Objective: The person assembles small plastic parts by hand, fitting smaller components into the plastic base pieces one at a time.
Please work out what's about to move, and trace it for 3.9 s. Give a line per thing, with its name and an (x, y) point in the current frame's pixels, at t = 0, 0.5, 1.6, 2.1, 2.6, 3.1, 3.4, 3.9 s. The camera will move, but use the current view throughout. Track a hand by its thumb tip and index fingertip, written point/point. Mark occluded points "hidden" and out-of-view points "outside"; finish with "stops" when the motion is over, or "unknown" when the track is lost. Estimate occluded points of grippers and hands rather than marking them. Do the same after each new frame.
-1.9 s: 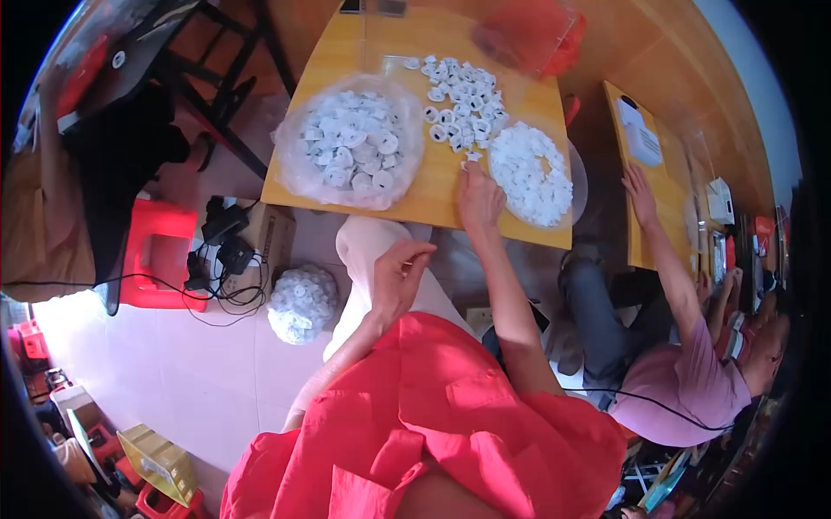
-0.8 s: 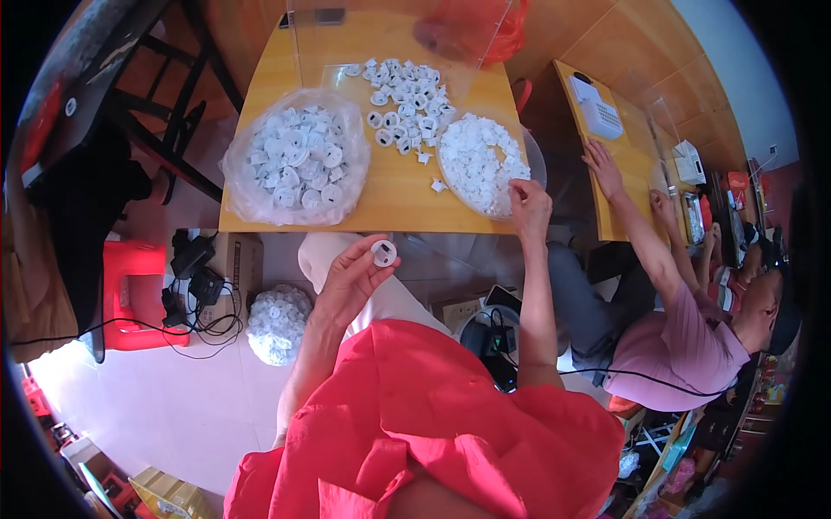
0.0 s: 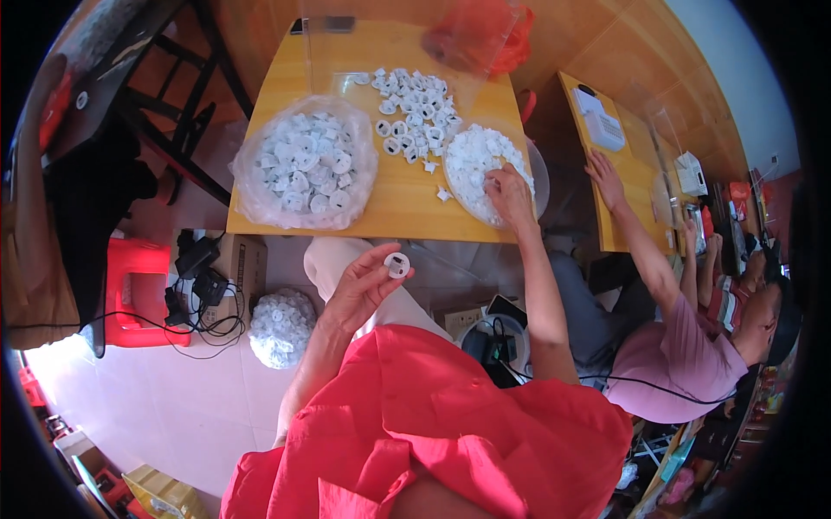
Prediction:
small white plastic insert: hidden (495, 176) (426, 240) (399, 259) (398, 261) hidden hidden hidden
left hand: (384, 268)/(394, 244) (382, 268)/(395, 246) (382, 266)/(395, 244) (386, 262)/(397, 243) (388, 265)/(399, 247) (393, 269)/(401, 256) (395, 269)/(398, 255) (402, 274)/(406, 256)
right hand: (492, 186)/(489, 174) (499, 179)/(497, 169) (430, 244)/(428, 227) (414, 268)/(407, 257) (410, 273)/(400, 264) (407, 280)/(398, 271) (410, 273)/(411, 255) (415, 270)/(416, 261)

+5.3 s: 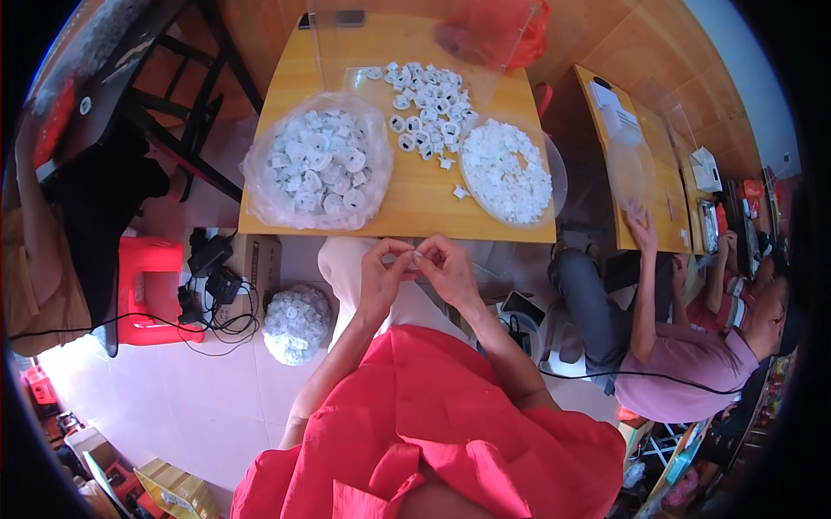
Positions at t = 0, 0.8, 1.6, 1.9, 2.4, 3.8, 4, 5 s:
white round plastic base: (415, 259) (418, 262) (415, 265) (415, 265) (331, 173) hidden hidden hidden
white round plastic base: (460, 192) (460, 192) (460, 192) (460, 192) (460, 192) (435, 166) (437, 162) hidden
left hand: (411, 253)/(413, 251) (414, 260)/(415, 252) (411, 264)/(411, 255) (410, 265)/(411, 257) (326, 172)/(328, 159) (411, 276)/(415, 266) stops
right hand: (415, 258)/(420, 255) (420, 264)/(421, 258) (421, 263)/(423, 259) (420, 264)/(422, 261) (452, 231)/(455, 220) (425, 201)/(433, 167) (411, 190)/(432, 154) (399, 167)/(414, 132)

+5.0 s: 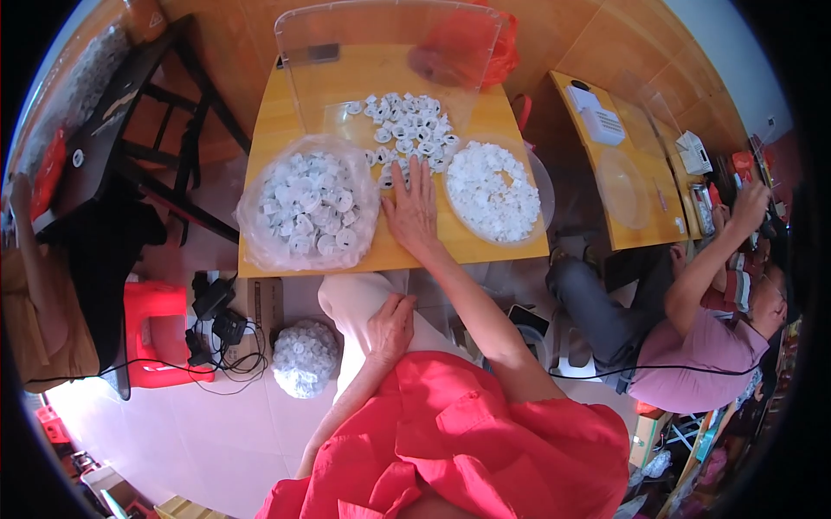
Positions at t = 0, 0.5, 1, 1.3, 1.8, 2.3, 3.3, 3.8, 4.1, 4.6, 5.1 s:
handful of white plastic bases: hidden hidden hidden hidden (410, 152) (404, 146) (406, 153) (419, 166) (443, 167) (609, 201) (592, 210)
right hand: (387, 199)/(397, 164) (388, 199)/(395, 168) (399, 206)/(400, 184) (416, 229)/(422, 199) (392, 194)/(404, 156) (376, 176)/(385, 146) (400, 136)/(403, 130) (413, 144)/(412, 138) (448, 141)/(440, 137) (596, 192)/(604, 188) (492, 140)/(500, 118)

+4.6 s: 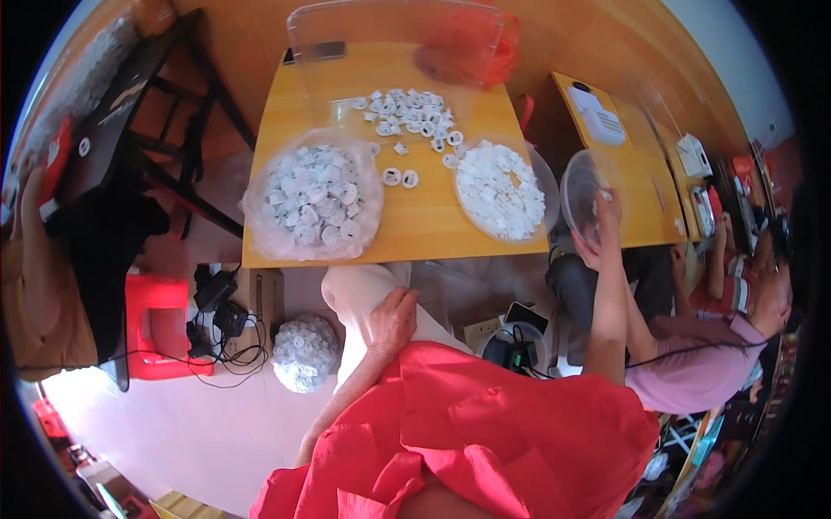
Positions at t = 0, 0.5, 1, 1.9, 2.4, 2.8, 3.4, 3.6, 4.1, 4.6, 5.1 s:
handful of white plastic bases: (604, 197) (586, 206) (586, 206) (586, 206) (586, 206) hidden hidden hidden hidden hidden hidden
handful of white plastic bases: (431, 119) (431, 119) (408, 111) (471, 121) (605, 189) hidden hidden hidden hidden hidden hidden
white round plastic base: hidden hidden hidden (441, 143) (441, 143) (441, 143) (441, 143) (441, 143) (441, 143) (441, 143) (428, 154)
white round plastic base: (391, 176) (391, 176) (391, 176) (391, 176) (391, 176) (391, 176) (390, 176) (401, 187) (407, 191) stops
right hand: (591, 189)/(599, 185) (488, 137)/(496, 116) (387, 131)/(403, 109) (483, 104)/(478, 106) (601, 172)/(605, 173) (485, 155)/(495, 134) (387, 183)/(392, 163) (400, 185)/(404, 165) (534, 188)/(544, 170) (453, 145)/(455, 136) (434, 157)/(435, 148)

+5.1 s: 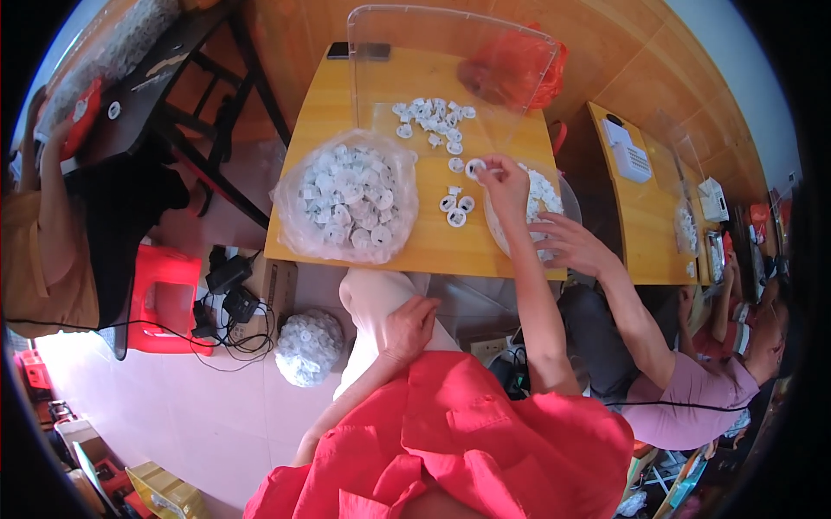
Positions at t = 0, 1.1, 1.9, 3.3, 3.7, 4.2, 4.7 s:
white round plastic base: (475, 169) (428, 283) (430, 294) (426, 295) (429, 297) stops
left hand: (431, 310)/(436, 299) (410, 276)/(429, 269) (412, 284)/(434, 278) (409, 282)/(429, 275) (417, 285)/(433, 279) stops
right hand: (480, 173)/(483, 164) (457, 273)/(455, 265) (520, 227)/(519, 218) (441, 293)/(436, 284) stops

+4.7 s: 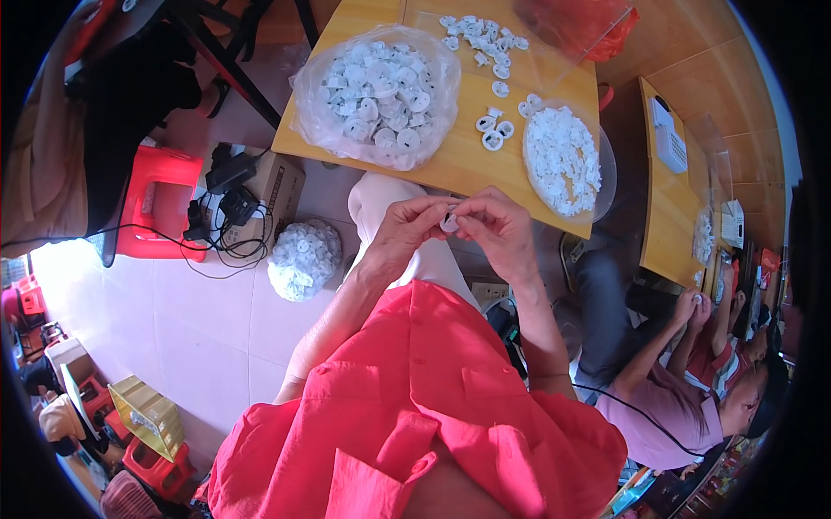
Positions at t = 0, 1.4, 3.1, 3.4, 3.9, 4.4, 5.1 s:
white round plastic base: (449, 222) (434, 200) hidden hidden hidden hidden hidden
white round plastic base: (492, 140) (492, 140) (446, 206) (447, 211) (444, 210) (457, 211) (451, 215)
small white plastic insert: hidden hidden hidden hidden (557, 168) (483, 203) (454, 212)
left hand: (441, 204)/(458, 202) (433, 204)/(437, 193) (433, 191)/(450, 190) (436, 194)/(453, 195) stops
right hand: (460, 220)/(457, 213) (444, 203)/(449, 199) (548, 170)/(549, 162) (552, 169)/(552, 158) (558, 167)/(557, 158) (494, 204)/(490, 194) (462, 217)/(460, 207)

